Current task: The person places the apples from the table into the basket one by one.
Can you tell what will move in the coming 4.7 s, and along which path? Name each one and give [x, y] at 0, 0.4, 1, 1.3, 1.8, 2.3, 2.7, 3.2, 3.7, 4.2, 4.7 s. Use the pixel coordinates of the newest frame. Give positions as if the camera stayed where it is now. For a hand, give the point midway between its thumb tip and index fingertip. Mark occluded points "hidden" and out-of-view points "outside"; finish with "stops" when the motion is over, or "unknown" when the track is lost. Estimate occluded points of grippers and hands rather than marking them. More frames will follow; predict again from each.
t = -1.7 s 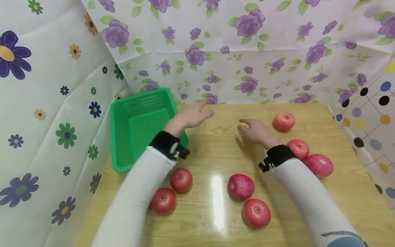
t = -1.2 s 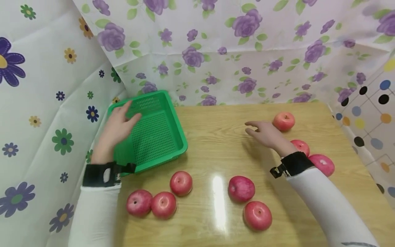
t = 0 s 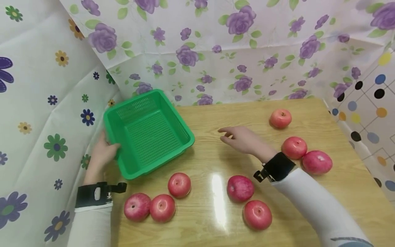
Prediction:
green plastic basket: [148, 134] [153, 134] [168, 131] [182, 129] [203, 130] [218, 131] [222, 131] stops
left hand: [114, 136] [121, 136] [131, 127] [138, 115] [156, 118] [172, 120] [177, 120] stops
right hand: [216, 134] [187, 146] [197, 138] [212, 130] [241, 121] [255, 121] [260, 123] [261, 124] [261, 126] [287, 119] [304, 140]

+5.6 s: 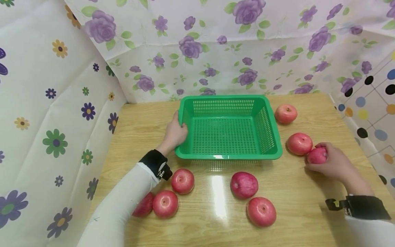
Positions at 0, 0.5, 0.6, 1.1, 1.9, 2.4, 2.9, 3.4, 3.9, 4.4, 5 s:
dark red oblong apple: [318, 156] [317, 156] [317, 156] [318, 156] [326, 140] [296, 119] [257, 114] [250, 116] [249, 119] stops
right hand: [306, 155] [305, 154] [305, 154] [306, 154] [314, 136] [284, 118] [248, 115] [241, 118] [240, 121] stops

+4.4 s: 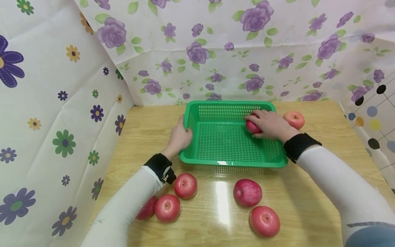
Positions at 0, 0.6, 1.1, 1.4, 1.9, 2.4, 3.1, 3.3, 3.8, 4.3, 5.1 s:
right hand: [245, 127] [245, 128] [245, 127] [245, 127] [244, 126] [256, 110] [300, 131] [300, 141] [290, 150] stops

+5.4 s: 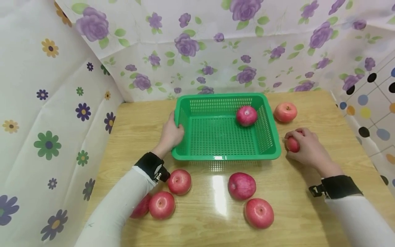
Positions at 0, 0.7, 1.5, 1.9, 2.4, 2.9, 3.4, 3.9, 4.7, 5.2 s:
round red apple: [293, 144] [294, 144] [300, 133] [292, 126] [269, 131] [254, 137] [248, 140] [247, 142] [246, 146] [246, 146]
right hand: [282, 145] [282, 144] [288, 132] [279, 123] [258, 129] [243, 137] [238, 141] [238, 143] [236, 148] [234, 147]

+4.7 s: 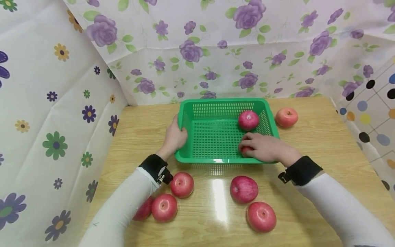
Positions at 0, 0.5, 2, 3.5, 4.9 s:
left hand: [180, 120] [180, 120] [180, 120] [180, 120] [149, 179]
right hand: [238, 151] [237, 150] [242, 144] [272, 135] [271, 135]

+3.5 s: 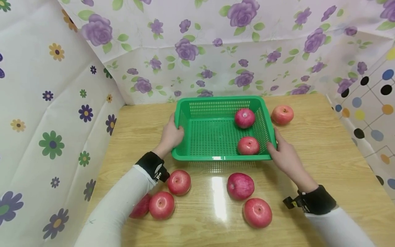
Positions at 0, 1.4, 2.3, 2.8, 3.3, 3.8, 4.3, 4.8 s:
dark red streaked apple: [140, 207] [140, 207] [139, 204] [138, 202] [134, 192] [147, 171] [178, 147] [203, 137]
left hand: [177, 118] [146, 177] [147, 202] [144, 199] [141, 189] [153, 168] [182, 146] [208, 136]

